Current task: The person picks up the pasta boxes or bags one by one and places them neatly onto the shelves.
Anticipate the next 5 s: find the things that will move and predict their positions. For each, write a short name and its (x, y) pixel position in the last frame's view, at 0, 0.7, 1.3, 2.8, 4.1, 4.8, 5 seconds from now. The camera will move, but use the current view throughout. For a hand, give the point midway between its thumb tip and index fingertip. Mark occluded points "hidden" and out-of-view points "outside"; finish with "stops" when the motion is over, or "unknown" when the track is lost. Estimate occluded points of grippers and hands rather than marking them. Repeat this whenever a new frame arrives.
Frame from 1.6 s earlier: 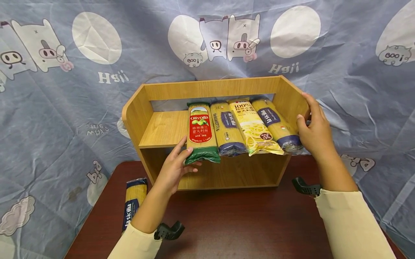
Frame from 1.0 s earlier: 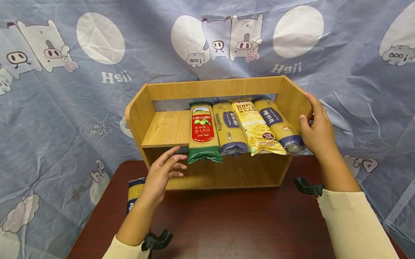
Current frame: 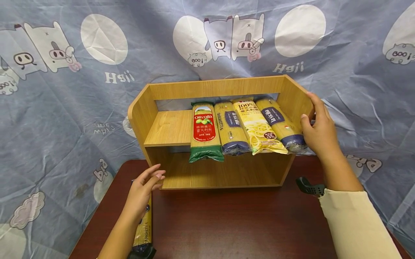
blue and clear La Sicilia spaghetti bag: (143, 216) (143, 216) (139, 216) (140, 214) (137, 212) (140, 209) (141, 208)
left hand: (165, 169) (152, 183) (140, 200) (143, 217) (142, 210) stops

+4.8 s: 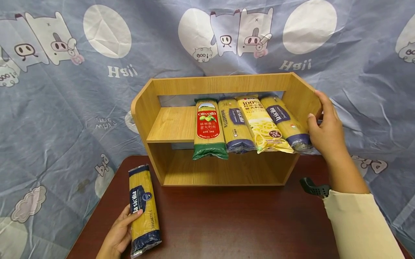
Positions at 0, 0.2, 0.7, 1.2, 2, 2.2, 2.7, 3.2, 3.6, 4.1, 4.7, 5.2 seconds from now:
blue and clear La Sicilia spaghetti bag: (143, 207) (144, 206) (142, 201) (144, 198) (154, 188) (159, 185) (168, 177) (170, 170) (172, 159) (174, 151) (176, 148) (177, 148)
left hand: (145, 205) (144, 205) (144, 203) (147, 202) (157, 193) (162, 189) (170, 178) (172, 168) (174, 156) (176, 149) (175, 146) (171, 157)

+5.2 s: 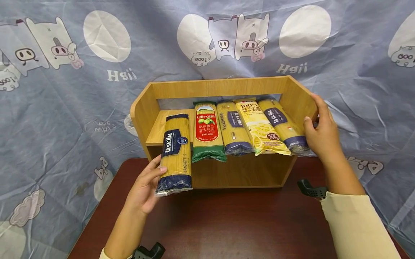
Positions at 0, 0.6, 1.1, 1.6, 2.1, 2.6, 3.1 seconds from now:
blue and clear La Sicilia spaghetti bag: (176, 150) (178, 143) (179, 138) (179, 139) (180, 135) (180, 132) hidden
left hand: (170, 160) (172, 151) (169, 147) (171, 158) (173, 154) (176, 148) unknown

